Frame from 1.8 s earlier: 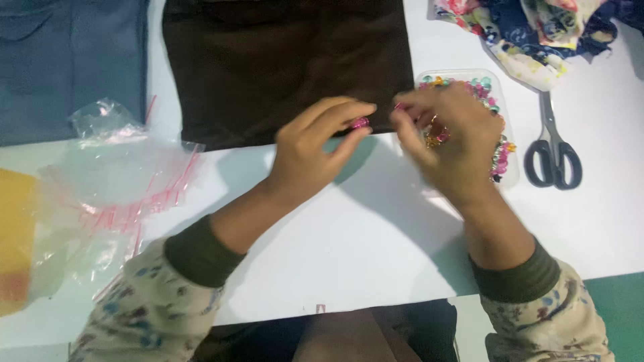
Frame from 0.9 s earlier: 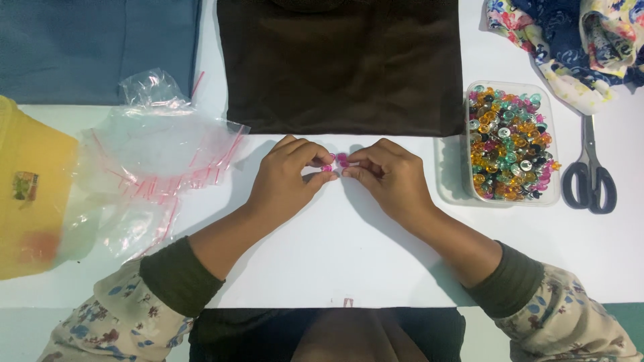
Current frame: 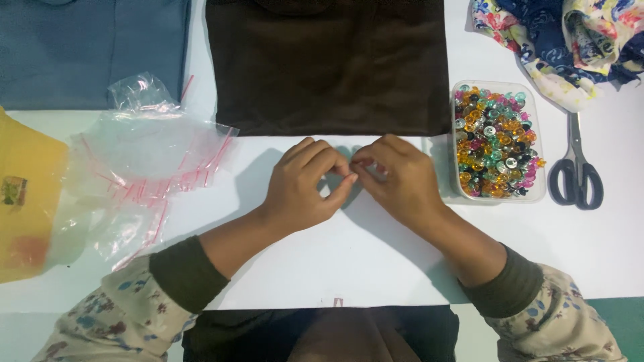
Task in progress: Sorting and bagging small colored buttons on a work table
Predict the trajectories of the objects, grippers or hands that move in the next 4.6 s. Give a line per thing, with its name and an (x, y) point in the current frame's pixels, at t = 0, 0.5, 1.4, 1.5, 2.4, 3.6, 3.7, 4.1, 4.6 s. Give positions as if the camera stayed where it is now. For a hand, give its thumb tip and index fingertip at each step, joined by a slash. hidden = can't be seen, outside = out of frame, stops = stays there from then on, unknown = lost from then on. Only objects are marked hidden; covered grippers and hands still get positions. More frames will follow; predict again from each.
left hand: (350, 173)/(342, 177) (448, 130)/(462, 122) (467, 106)/(482, 96) (468, 102)/(488, 93) (462, 104)/(480, 94) (502, 142)/(514, 143) (508, 146)/(520, 144) (502, 159)/(509, 149) (505, 155)/(515, 149)
right hand: (356, 164)/(357, 160) (517, 85)/(511, 82) (532, 113)/(515, 111) (518, 104)/(513, 110) (499, 114)/(498, 102) (541, 118)/(545, 117) (547, 124)/(547, 123) (539, 133)/(538, 131) (544, 127)/(545, 132)

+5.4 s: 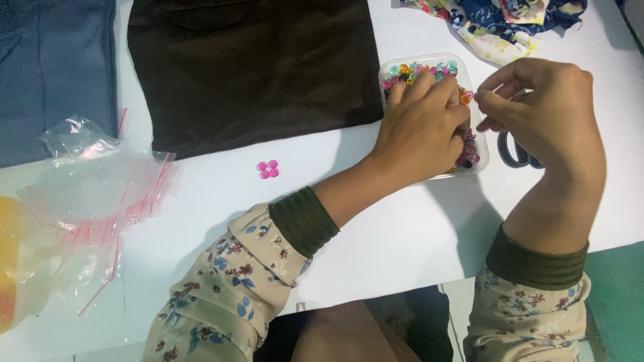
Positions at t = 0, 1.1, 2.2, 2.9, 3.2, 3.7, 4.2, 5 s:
left hand: (456, 135)/(457, 125) (463, 148)/(458, 143) (266, 193)/(263, 189) (260, 196)/(255, 187) (258, 195)/(254, 187) (285, 189)/(285, 183) (397, 133)/(404, 127) (410, 124)/(408, 125)
right hand: (479, 93)/(482, 100) (480, 119)/(476, 112) (275, 190)/(272, 186) (283, 187)/(273, 183) (283, 187)/(275, 185) (299, 167)/(291, 168) (418, 110)/(416, 104) (433, 130)/(419, 114)

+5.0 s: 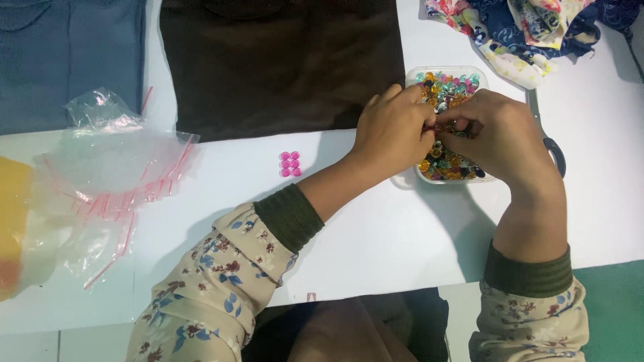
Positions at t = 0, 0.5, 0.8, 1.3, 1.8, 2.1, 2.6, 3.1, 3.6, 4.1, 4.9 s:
small clear zip bag: hidden hidden hidden hidden hidden hidden hidden hidden hidden (154, 170) (119, 155)
pink button: hidden hidden hidden (435, 115) (375, 126) (284, 174) (279, 187) hidden hidden hidden hidden
pink button: hidden hidden hidden (452, 112) (388, 128) (307, 186) (293, 183) (289, 183) stops
left hand: (425, 129)/(424, 129) (427, 132)/(423, 128) (432, 127)/(426, 127) (431, 119)/(430, 117) (372, 132)/(368, 125) (282, 179)/(276, 170) (278, 192)/(274, 180) (262, 199)/(256, 184) (151, 180)/(133, 151) (138, 165)/(142, 159) (118, 151)/(114, 151)
right hand: (448, 136)/(436, 120) (448, 138)/(438, 125) (447, 134)/(444, 120) (450, 114)/(456, 109) (380, 128)/(405, 143) (308, 186)/(309, 178) (296, 191)/(295, 178) (267, 203)/(265, 195) (186, 162)/(167, 154) (163, 159)/(166, 157) (140, 146)/(119, 145)

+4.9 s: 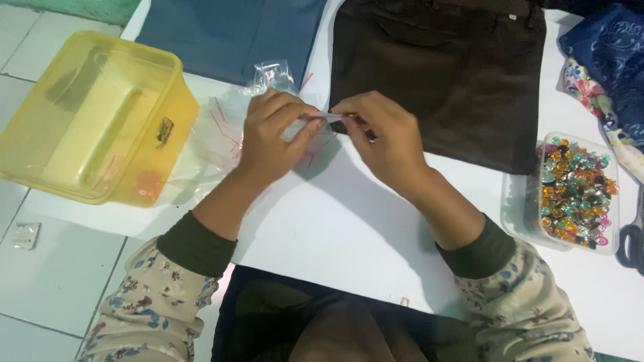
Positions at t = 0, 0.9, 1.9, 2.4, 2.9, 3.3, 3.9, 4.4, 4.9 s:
small clear zip bag: (324, 121) (394, 148) (394, 158) (393, 169) (386, 177) (388, 181) (383, 177) (382, 171) (385, 167)
left hand: (319, 118)/(319, 117) (392, 146)/(385, 143) (393, 156)/(389, 156) (398, 171)/(396, 159) (406, 161)/(421, 149) (403, 179)/(415, 146) (399, 184)/(410, 143) (401, 181)/(409, 135) (401, 180)/(407, 134)
right hand: (343, 119)/(336, 113) (415, 132)/(417, 119) (408, 154)/(412, 154) (405, 171)/(407, 173) (410, 171)/(409, 167) (408, 175)/(408, 168) (419, 171)/(414, 156) (430, 166)/(426, 163) (431, 164)/(433, 156)

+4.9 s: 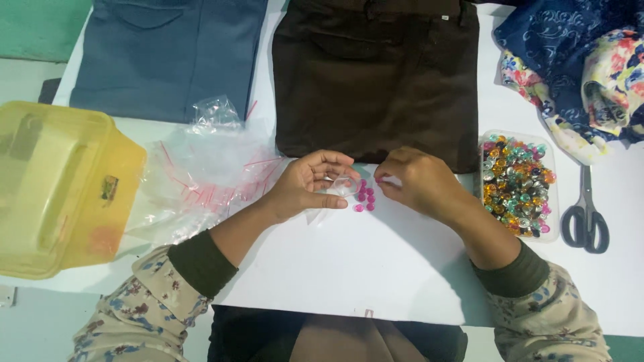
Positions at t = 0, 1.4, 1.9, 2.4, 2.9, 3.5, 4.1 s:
small clear zip bag: (333, 197) (330, 191) (339, 188) stops
pink button: (362, 190) (362, 190) (361, 189) (359, 189) (368, 168) hidden hidden
pink button: (369, 192) (369, 192) (369, 192) (369, 192) (369, 192) (369, 192) (380, 184)
left hand: (348, 209)/(350, 161) (344, 202)/(345, 154) (353, 204)/(352, 150) (348, 196)/(343, 147) (352, 198)/(345, 148) stops
right hand: (381, 183)/(382, 175) (366, 187)/(360, 176) (354, 182)/(351, 161) (360, 195)/(359, 186) (367, 169)/(366, 164) (380, 197)/(375, 186) (378, 190)/(380, 181)

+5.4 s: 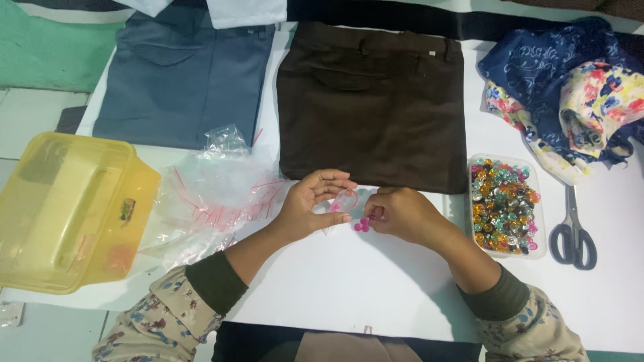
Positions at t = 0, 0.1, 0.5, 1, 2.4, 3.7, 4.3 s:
small clear zip bag: (338, 206) (338, 206) (345, 210) (339, 205) (345, 207) (343, 207) (328, 189)
pink button: (364, 221) (364, 221) (364, 221) (364, 221) (364, 221) (360, 200) hidden
pink button: (374, 215) (376, 211) (358, 197) hidden hidden hidden hidden
pink button: (357, 227) (357, 227) (357, 227) (357, 227) (358, 196) hidden hidden
left hand: (352, 222)/(347, 177) (352, 222)/(347, 177) (357, 227)/(353, 179) (352, 219)/(347, 175) (361, 224)/(357, 181) (362, 221)/(355, 179) (341, 192)/(324, 154)
right hand: (374, 226)/(372, 217) (374, 221)/(373, 214) (355, 204)/(358, 191) (370, 234)/(370, 219) (364, 204)/(364, 195) (355, 204)/(357, 195) (356, 230)/(351, 220)

